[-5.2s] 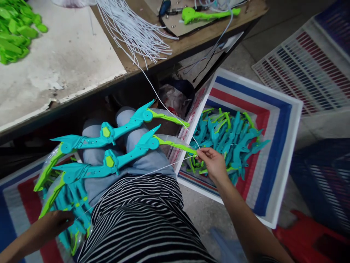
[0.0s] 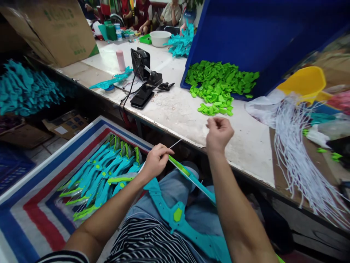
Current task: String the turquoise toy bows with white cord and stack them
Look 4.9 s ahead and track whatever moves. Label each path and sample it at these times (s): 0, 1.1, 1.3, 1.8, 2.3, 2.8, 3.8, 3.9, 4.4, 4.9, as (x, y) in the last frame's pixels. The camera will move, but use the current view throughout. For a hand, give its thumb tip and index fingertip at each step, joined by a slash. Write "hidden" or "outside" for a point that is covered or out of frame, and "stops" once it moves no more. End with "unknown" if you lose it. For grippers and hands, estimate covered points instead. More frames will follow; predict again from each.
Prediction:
turquoise toy bow with green tips: (178, 215) (178, 215) (178, 215) (178, 215) (178, 215) (178, 215) (182, 239) (185, 239) (188, 237) (189, 237)
turquoise toy bow with green tips: (214, 199) (221, 205) (225, 207) (221, 204) (221, 206) (216, 207) (212, 205) stops
white cord: hidden hidden hidden hidden hidden hidden (185, 259) (184, 251) (154, 222) (158, 217)
white cord: (178, 142) (239, 215) (246, 215) (247, 216) (169, 161) (160, 166) (155, 171) stops
left hand: (170, 152)/(174, 152) (174, 141)/(168, 143) (172, 139)/(169, 142) (173, 142)/(175, 143) (169, 153)/(172, 155) (154, 165)/(157, 162) (138, 199)/(137, 217) (151, 207)/(156, 208) (132, 172)/(131, 173) (130, 162)/(133, 163)
right hand: (201, 122)/(197, 124) (170, 144)/(166, 138) (172, 142)/(168, 139) (179, 142)/(175, 145) (174, 154)/(171, 156) (166, 163)/(163, 164) (137, 191)/(135, 175) (141, 191)/(138, 175) (145, 190)/(143, 175) (145, 189)/(143, 174)

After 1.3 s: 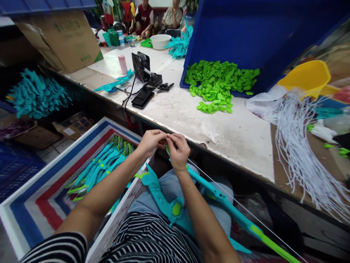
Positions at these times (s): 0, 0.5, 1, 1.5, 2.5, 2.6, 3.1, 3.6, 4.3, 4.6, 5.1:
turquoise toy bow with green tips: (176, 209) (176, 209) (176, 209) (176, 209) (181, 232) (184, 232) (187, 231) (188, 231) (177, 233) (174, 232) (178, 232)
turquoise toy bow with green tips: (220, 198) (217, 196) (218, 199) (214, 200) (210, 199) stops
white cord: hidden hidden hidden hidden (169, 253) (169, 246) (142, 217) (146, 211) (144, 213) (141, 215) (148, 213)
white cord: (241, 205) (242, 207) (168, 158) (160, 163) (155, 167) stops
left hand: (168, 135)/(166, 138) (171, 138)/(172, 139) (167, 149)/(170, 151) (153, 161)/(156, 158) (136, 189)/(136, 206) (148, 197)/(154, 199) (131, 166)/(132, 167) (131, 157)/(133, 158) (132, 157)/(132, 153) (132, 157)/(132, 154) (140, 148)/(142, 153)
right hand: (168, 138)/(165, 135) (175, 137)/(172, 140) (172, 150)/(169, 152) (165, 159)/(162, 160) (138, 185)/(136, 171) (141, 185)/(139, 171) (145, 184)/(143, 171) (145, 183)/(144, 171) (137, 158)/(136, 152) (132, 154)/(134, 157) (144, 149)/(145, 153)

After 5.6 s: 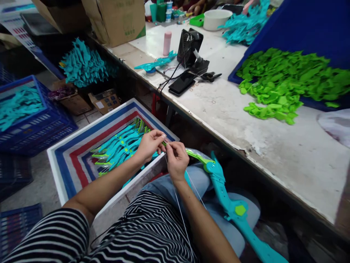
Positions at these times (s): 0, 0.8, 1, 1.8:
turquoise toy bow with green tips: (198, 230) (199, 234) (199, 236) (195, 240)
left hand: (169, 135)/(166, 137) (170, 143)/(172, 144) (173, 145)/(172, 146) (167, 152)/(168, 156)
right hand: (168, 144)/(166, 145) (172, 141)/(168, 141) (175, 142)/(172, 145) (171, 151)/(169, 154)

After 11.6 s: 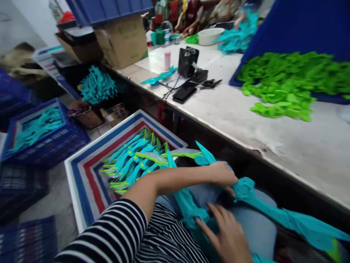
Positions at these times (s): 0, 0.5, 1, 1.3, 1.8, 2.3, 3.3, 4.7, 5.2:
turquoise toy bow with green tips: (244, 190) (240, 187) (237, 184) (243, 191) (251, 196) (253, 198) (257, 199) (258, 199) (253, 198)
small green plastic cap: hidden hidden hidden hidden (281, 110) (310, 134) (317, 178) (259, 199) (252, 200)

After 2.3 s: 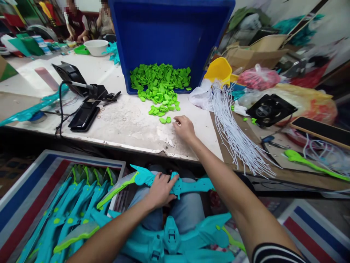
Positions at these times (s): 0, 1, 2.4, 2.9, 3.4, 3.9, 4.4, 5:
turquoise toy bow with green tips: (176, 184) (176, 185) (175, 188) (175, 186) (179, 189) (179, 184) (177, 193) (178, 194)
small green plastic cap: (177, 121) (190, 150) (175, 188) (174, 188) (179, 188) hidden hidden hidden
small green plastic cap: (162, 121) (162, 121) (162, 121) (162, 121) (162, 121) (164, 125) (184, 146) (178, 194)
left hand: (175, 197)/(178, 175) (171, 196)/(175, 172) (181, 181)/(176, 182) (179, 185)/(177, 183) (180, 200)/(180, 180) (177, 192)/(175, 183) (181, 189)/(176, 186) (182, 184)/(176, 187)
right hand: (174, 122)/(171, 119) (193, 152)/(188, 146) (175, 191)/(173, 186) (172, 190)/(173, 173) (190, 157)/(186, 155) (165, 127)/(165, 126) (181, 146)/(183, 142) (178, 198)/(175, 191)

